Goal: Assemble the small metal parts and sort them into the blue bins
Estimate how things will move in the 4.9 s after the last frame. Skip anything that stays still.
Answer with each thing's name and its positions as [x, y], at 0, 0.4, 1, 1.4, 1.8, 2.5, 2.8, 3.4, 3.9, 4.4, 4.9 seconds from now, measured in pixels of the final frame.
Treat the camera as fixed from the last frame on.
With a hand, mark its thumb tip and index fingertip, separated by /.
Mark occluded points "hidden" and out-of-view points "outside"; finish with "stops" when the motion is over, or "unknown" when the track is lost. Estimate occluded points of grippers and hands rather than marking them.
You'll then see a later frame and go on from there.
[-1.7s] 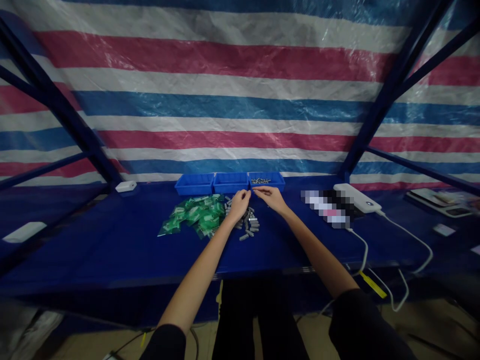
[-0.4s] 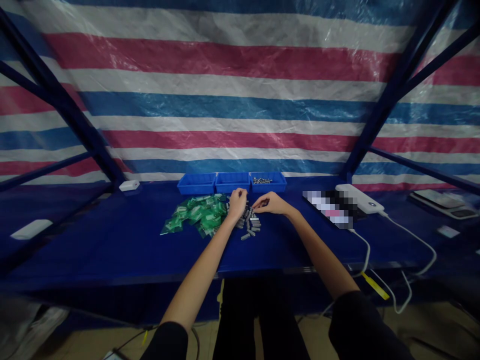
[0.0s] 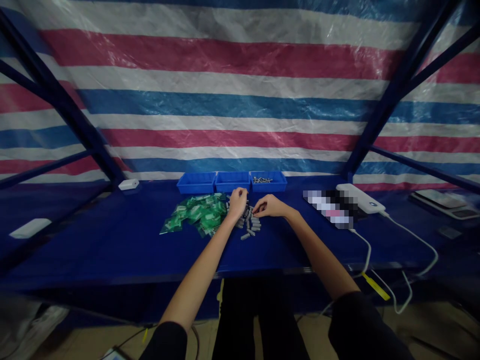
small metal part: [253, 213] [252, 201] [255, 190] [255, 190] [260, 189] hidden hidden hidden hidden hidden hidden
small metal part: hidden hidden hidden hidden hidden hidden hidden hidden [254, 209] [253, 194] [254, 190]
left hand: [244, 190]/[248, 194] [248, 189]/[248, 197] [255, 189]/[257, 198] [255, 189]/[255, 198] [251, 188]/[252, 196] [242, 189]/[247, 196] [243, 189]/[247, 196] [243, 189]/[247, 195] [244, 189]/[247, 196] [252, 190]/[251, 199] [253, 190]/[257, 198]
right hand: [256, 216]/[252, 213] [256, 205]/[252, 201] [257, 192]/[256, 186] [257, 193]/[255, 188] [259, 188]/[259, 190] [264, 184]/[264, 174] [253, 210]/[249, 203] [253, 213]/[250, 207] [253, 213]/[253, 208] [255, 196]/[253, 193] [255, 192]/[255, 187]

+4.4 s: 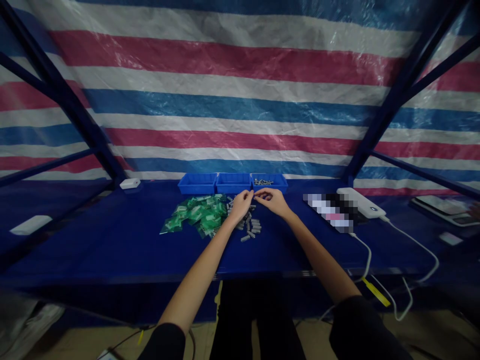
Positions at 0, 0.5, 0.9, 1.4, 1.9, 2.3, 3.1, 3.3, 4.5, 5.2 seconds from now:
left hand: [253, 191]/[251, 201] [254, 192]/[258, 200] [254, 192]/[257, 199] [254, 192]/[254, 199] [253, 192]/[253, 200] [252, 193]/[252, 200] [249, 200]/[249, 204] [249, 200]/[249, 204] [245, 190]/[244, 197] [251, 196]/[252, 201]
right hand: [256, 198]/[254, 195] [256, 194]/[256, 189] [256, 194]/[256, 189] [256, 196]/[255, 189] [256, 195]/[254, 191] [259, 191]/[258, 191] [251, 213]/[250, 211] [252, 211]/[250, 210] [255, 199]/[254, 198] [255, 200]/[252, 197]

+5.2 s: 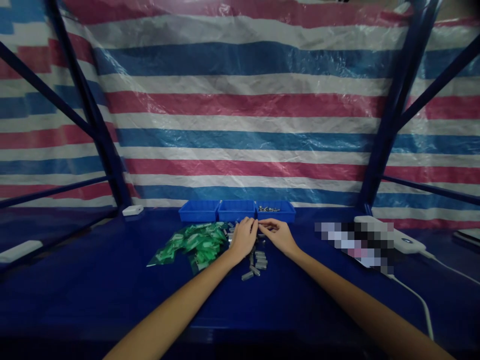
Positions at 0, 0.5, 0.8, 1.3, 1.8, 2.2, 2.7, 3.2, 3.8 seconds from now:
small metal part: [258, 223] [260, 225] [260, 225] [260, 224] [262, 225] [274, 215] hidden hidden hidden
right hand: [260, 226]/[258, 223] [261, 229]/[260, 228] [261, 230]/[260, 229] [262, 227]/[261, 226] [263, 225]/[264, 225] [273, 216]/[272, 215] [276, 213]/[274, 202] [268, 240]/[266, 237] [271, 241]/[267, 239]

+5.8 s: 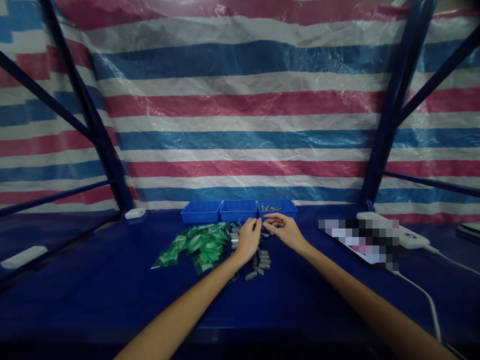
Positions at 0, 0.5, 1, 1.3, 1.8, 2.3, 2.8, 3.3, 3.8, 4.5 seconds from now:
small metal part: [263, 221] [268, 217] [279, 213] [277, 214] hidden hidden hidden hidden hidden hidden
small metal part: hidden hidden hidden hidden hidden [261, 239] [263, 222] [264, 223] [263, 223] [275, 211]
left hand: [260, 219]/[262, 230] [255, 218]/[260, 228] [252, 220]/[257, 226] [253, 222]/[257, 227] [250, 221]/[255, 224] [250, 222]/[255, 224] [261, 221]/[260, 231] [262, 221]/[262, 231] [260, 220]/[263, 229] [255, 222]/[260, 228]
right hand: [264, 224]/[264, 218] [268, 220]/[266, 217] [279, 211]/[276, 215] [276, 214]/[277, 216] [270, 227]/[267, 221] [264, 241]/[260, 239] [265, 226]/[264, 223] [265, 225]/[266, 224] [265, 226]/[264, 224] [277, 214]/[276, 208]

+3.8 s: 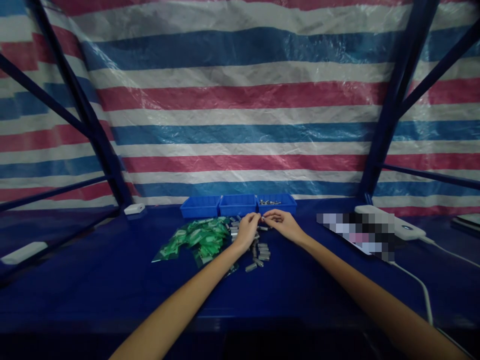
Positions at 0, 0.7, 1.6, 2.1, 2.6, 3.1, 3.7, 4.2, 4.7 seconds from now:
small metal part: [262, 217] [274, 205] hidden hidden hidden hidden hidden hidden hidden
small metal part: hidden hidden hidden [262, 234] [265, 215] [266, 215] [262, 215] [265, 218] hidden
left hand: [259, 214]/[262, 223] [254, 216]/[259, 222] [253, 216]/[259, 222] [250, 213]/[255, 218] [261, 214]/[261, 224] [262, 210]/[265, 222] [260, 211]/[263, 223] [280, 242]/[270, 245] [297, 284]/[290, 266]
right hand: [264, 220]/[263, 217] [275, 208]/[275, 202] [263, 250]/[258, 239] [269, 243]/[261, 235] [267, 220]/[265, 212] [266, 217]/[266, 206] [265, 218]/[264, 214] [265, 220]/[265, 219] [244, 206]/[242, 199]

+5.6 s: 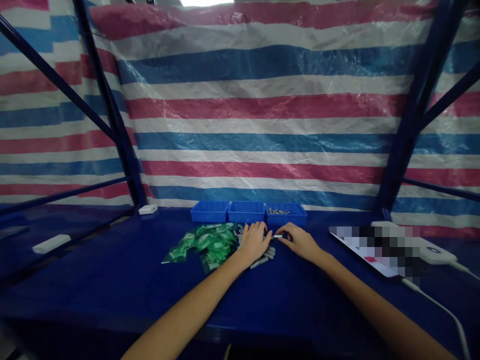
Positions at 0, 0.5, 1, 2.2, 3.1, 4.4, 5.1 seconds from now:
small metal part: [277, 236] [275, 229] [274, 226] [272, 222] [275, 225] [263, 222] [270, 217]
left hand: [270, 231]/[267, 234] [271, 225]/[270, 231] [271, 226]/[273, 228] [268, 220]/[270, 227] [274, 226]/[272, 229] [268, 228]/[267, 229] [269, 221]/[268, 218]
right hand: [280, 237]/[277, 236] [275, 232]/[272, 226] [276, 228]/[274, 219] [277, 228]/[273, 217] [275, 233]/[270, 220] [264, 221]/[261, 227] [273, 220]/[267, 216]

